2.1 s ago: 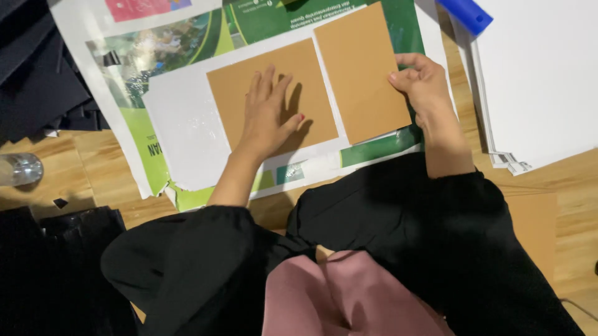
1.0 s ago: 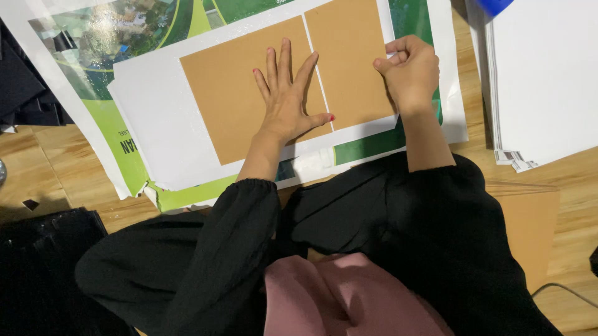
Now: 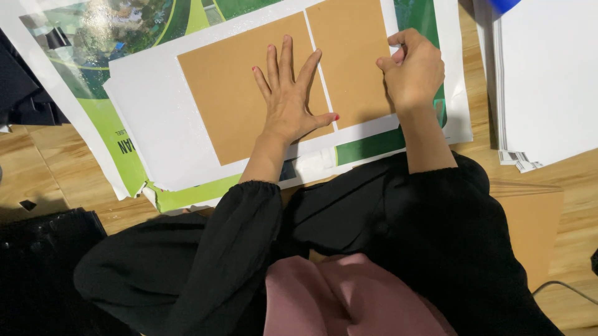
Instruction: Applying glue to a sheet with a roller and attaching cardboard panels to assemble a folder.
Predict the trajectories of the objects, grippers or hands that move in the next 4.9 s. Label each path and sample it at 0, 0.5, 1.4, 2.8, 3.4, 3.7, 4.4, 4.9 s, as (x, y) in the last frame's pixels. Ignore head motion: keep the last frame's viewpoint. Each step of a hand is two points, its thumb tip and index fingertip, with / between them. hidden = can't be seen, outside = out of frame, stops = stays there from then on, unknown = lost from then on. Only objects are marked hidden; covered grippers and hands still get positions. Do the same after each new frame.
left hand: (340, 119)/(319, 53) (341, 120)/(320, 54) (341, 122)/(321, 55) (340, 124)/(322, 57) (342, 123)/(321, 56) (343, 122)/(321, 56) (340, 121)/(322, 56) (305, 112)/(282, 37)
right hand: (384, 63)/(392, 45) (386, 65)/(393, 48) (383, 69)/(393, 50) (384, 71)/(391, 54) (383, 71)/(391, 54) (383, 71)/(391, 54) (385, 72)/(391, 53) (348, 106)/(332, 73)

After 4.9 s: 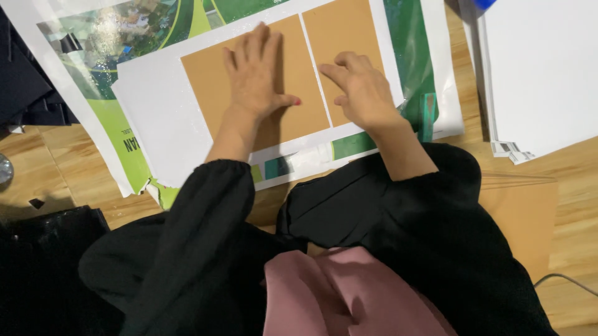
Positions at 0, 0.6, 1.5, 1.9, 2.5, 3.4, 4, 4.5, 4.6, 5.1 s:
left hand: (300, 106)/(277, 34) (301, 98)/(282, 16) (301, 100)/(282, 17) (302, 101)/(283, 18) (302, 102)/(283, 19) (318, 137)/(306, 67) (319, 135)/(305, 70) (199, 115)/(193, 79) (188, 119)/(176, 81) (203, 122)/(180, 61)
right hand: (341, 99)/(324, 67) (343, 103)/(323, 61) (339, 107)/(321, 41) (339, 107)/(321, 41) (342, 107)/(322, 42) (342, 101)/(319, 40) (344, 97)/(319, 40) (340, 105)/(328, 63) stops

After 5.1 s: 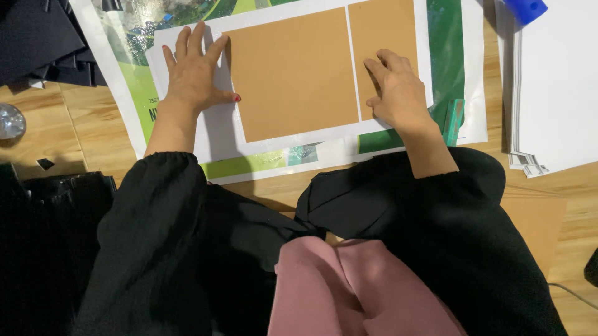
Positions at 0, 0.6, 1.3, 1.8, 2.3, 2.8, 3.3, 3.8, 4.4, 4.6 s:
left hand: (237, 102)/(224, 38) (234, 96)/(219, 37) (237, 97)/(222, 36) (240, 94)/(252, 100) (275, 182)/(282, 183) (286, 171)/(284, 171) (291, 175)/(294, 173) (151, 211)/(168, 233) (187, 293)/(126, 288) (187, 298)/(118, 297)
right hand: (372, 104)/(370, 62) (373, 104)/(370, 63) (373, 105)/(371, 65) (369, 101)/(369, 62) (284, 187)/(282, 175) (291, 188)/(291, 179) (297, 179)/(297, 177) (295, 163)/(300, 169) (293, 184)/(297, 179) (292, 186)/(303, 184)

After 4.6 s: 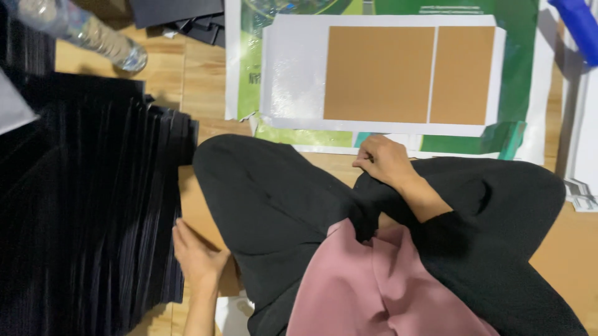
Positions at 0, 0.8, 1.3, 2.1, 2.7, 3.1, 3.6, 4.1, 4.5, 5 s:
narrow brown cardboard panel: (198, 213) (288, 132) (316, 73) (295, 65) (296, 69) stops
left hand: (231, 244)/(177, 221) (245, 108)/(250, 102) (294, 76)/(293, 69) (272, 69)/(271, 61) (275, 72)/(272, 64) (276, 70)/(272, 56) stops
right hand: (355, 162)/(366, 161) (359, 136)/(364, 146) (340, 108)/(341, 102) (334, 79)/(337, 51) (328, 83)/(326, 60) stops

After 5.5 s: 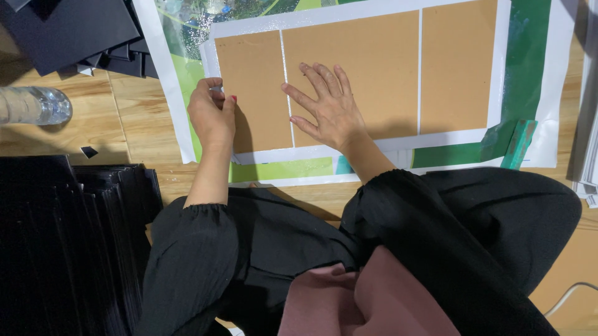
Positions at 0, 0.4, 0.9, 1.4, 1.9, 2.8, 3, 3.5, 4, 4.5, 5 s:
left hand: (230, 98)/(221, 85) (231, 99)/(222, 86) (229, 99)/(220, 85) (227, 98)/(223, 84) (275, 111)/(280, 81) (408, 100)/(399, 58) (414, 92)/(411, 49) (412, 89)/(411, 50) (413, 90)/(412, 50) (291, 88)/(283, 66) (290, 87)/(288, 69)
right hand: (289, 117)/(283, 88) (289, 117)/(283, 88) (291, 115)/(283, 85) (291, 115)/(282, 84) (291, 115)/(295, 75) (453, 85)/(481, 54) (461, 93)/(491, 68) (432, 90)/(432, 51) (428, 90)/(430, 52) (428, 79)/(431, 65) (435, 71)/(428, 65)

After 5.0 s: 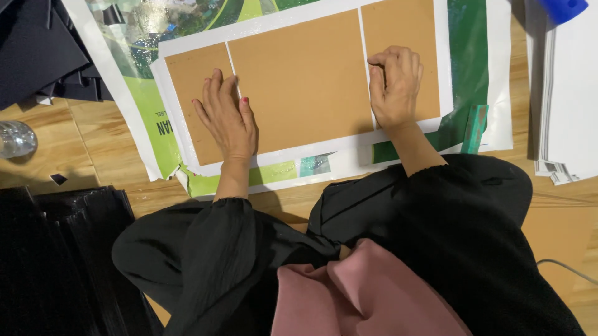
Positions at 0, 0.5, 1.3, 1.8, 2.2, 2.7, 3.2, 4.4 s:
right hand: (378, 69)/(371, 63) (378, 69)/(366, 64) (380, 68)/(368, 64) (379, 69)/(366, 64) (382, 71)/(368, 63) (442, 82)/(457, 59) (423, 78)/(437, 64) (423, 78)/(435, 66)

